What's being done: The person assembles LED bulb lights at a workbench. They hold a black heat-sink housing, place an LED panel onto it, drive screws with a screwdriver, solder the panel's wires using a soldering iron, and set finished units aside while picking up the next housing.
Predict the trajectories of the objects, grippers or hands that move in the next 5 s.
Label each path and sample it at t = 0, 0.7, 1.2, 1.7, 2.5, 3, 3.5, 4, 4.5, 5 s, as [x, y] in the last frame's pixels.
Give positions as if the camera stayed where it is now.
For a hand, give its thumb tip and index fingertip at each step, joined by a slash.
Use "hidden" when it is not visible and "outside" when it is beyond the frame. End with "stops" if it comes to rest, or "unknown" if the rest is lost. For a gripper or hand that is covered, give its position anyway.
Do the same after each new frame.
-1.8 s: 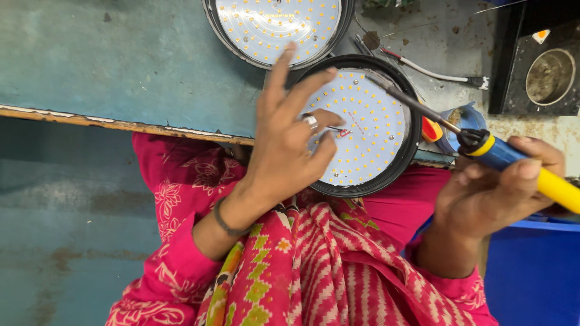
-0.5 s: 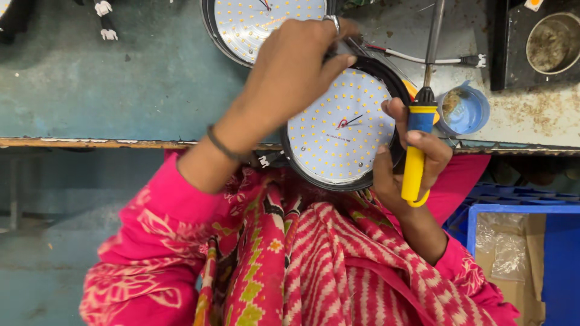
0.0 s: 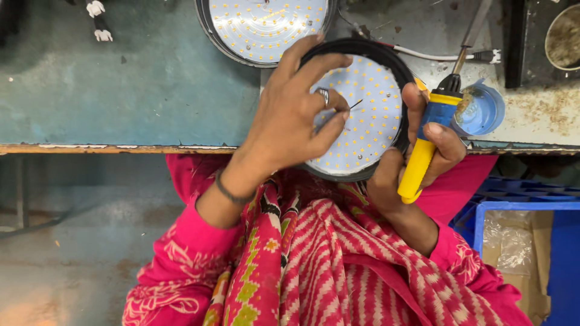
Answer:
yellow and blue soldering iron: [440, 110] [466, 102] [557, 162] [549, 131] [534, 94] [518, 53] [504, 58] [502, 47] [501, 43] [509, 37]
round black housing with LED panel: [343, 110] [355, 100] [358, 98] [358, 99] [361, 100] [363, 99] [366, 97] stops
small blue cup of flux: [478, 110] [478, 110] [478, 110] [478, 110] [438, 101] [412, 99] [408, 95] [408, 88] [408, 85] [414, 83]
left hand: [340, 116]/[336, 112] [357, 112]/[357, 103] [352, 100]/[344, 103] [348, 100]/[342, 99] [355, 109]/[350, 109] [355, 104]/[357, 100] [358, 105]/[356, 101] [362, 107]/[359, 101] [363, 106]/[359, 98] [360, 103]/[354, 99]
right hand: [394, 148]/[429, 132] [393, 136]/[451, 125] [483, 142]/[559, 109] [468, 135]/[534, 104] [418, 139]/[515, 97] [402, 137]/[488, 79] [396, 130]/[470, 88] [397, 127]/[472, 78] [398, 124]/[468, 71] [404, 121]/[481, 62]

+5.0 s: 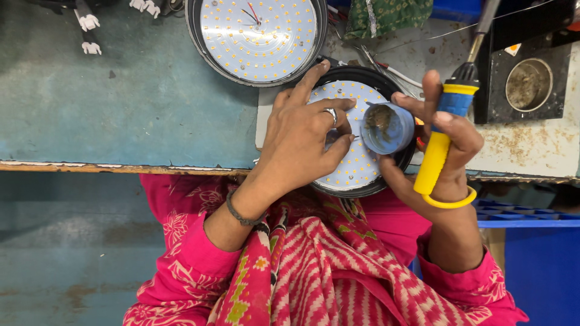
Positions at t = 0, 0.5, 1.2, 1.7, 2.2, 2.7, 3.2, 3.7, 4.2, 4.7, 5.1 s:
yellow and blue soldering iron: [455, 103] [563, 141] [546, 174] [504, 173] [467, 163] [464, 160] [512, 162] [468, 150] [474, 148] [465, 147] [481, 150]
small blue cup of flux: [388, 128] [481, 118] [449, 127] stops
left hand: [344, 138]/[339, 135] [339, 135]/[339, 128] [337, 137]/[329, 139] stops
right hand: [379, 155]/[437, 122] [448, 144]/[515, 128] [536, 198]/[521, 172] [531, 182]/[508, 171] [492, 161]/[487, 160] [488, 153]/[483, 156] [519, 185]/[518, 157] [488, 141]/[485, 140] [491, 140]/[489, 136] [480, 138]/[481, 137] [498, 148]/[497, 140]

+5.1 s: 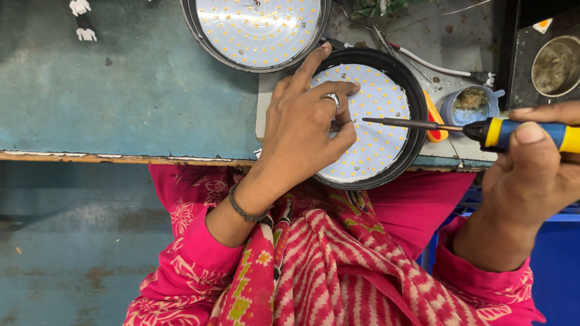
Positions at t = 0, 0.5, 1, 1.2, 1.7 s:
yellow and blue soldering iron: [507, 134] [536, 157] [500, 167] [488, 160] [490, 122]
round black housing with LED panel: [358, 119] [357, 124] [324, 111] outside outside
left hand: [344, 125]/[334, 128] [340, 166]/[339, 139] [274, 170]/[276, 164] [51, 74]/[5, 58] [76, 55]/outside
right hand: [530, 130]/[527, 122] [539, 178]/[561, 144] [496, 136]/[476, 125] [482, 136]/[466, 123] [468, 143]/[492, 127]

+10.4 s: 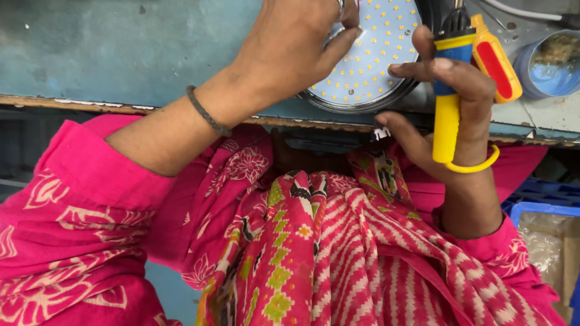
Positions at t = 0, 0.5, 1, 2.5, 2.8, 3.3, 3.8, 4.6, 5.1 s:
yellow and blue soldering iron: [453, 59] [458, 55] [457, 59] outside outside outside outside [575, 5] [573, 7]
round black housing with LED panel: [362, 41] [360, 41] [361, 38] [377, 45] [380, 42] [384, 41] [389, 43] [404, 50] [398, 54]
small blue cup of flux: [553, 63] [553, 63] [553, 63] [553, 63] [553, 63] [549, 61] [555, 86] [443, 57] [439, 60]
right hand: [379, 118]/[442, 69] [380, 105]/[442, 65] [378, 109]/[443, 71] [526, 117]/outside [520, 104]/outside [510, 105]/outside [507, 128]/[561, 89] [420, 96]/[553, 25] [414, 98]/[552, 28]

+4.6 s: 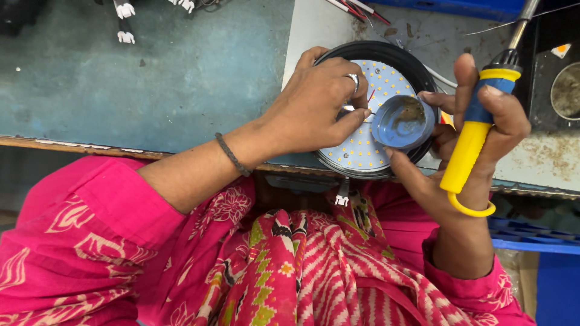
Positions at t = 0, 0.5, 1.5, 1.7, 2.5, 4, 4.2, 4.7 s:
yellow and blue soldering iron: [490, 95] [489, 97] [487, 94] [486, 95] [484, 90] hidden [559, 149] [540, 143]
small blue cup of flux: [403, 122] [400, 124] [400, 122] [400, 123] [400, 115] [499, 130] stops
left hand: [362, 116]/[357, 107] [357, 118]/[351, 111] [355, 121]/[346, 115] [355, 120]/[346, 114] [353, 120]/[343, 115] [352, 110]/[343, 112] [352, 111]/[343, 113] [358, 118]/[352, 116]
right hand: [388, 150]/[478, 109] [383, 151]/[477, 111] [381, 148]/[477, 107] [381, 150]/[475, 110] [381, 143]/[474, 102] outside/[544, 197] outside/[542, 174] outside/[549, 152]

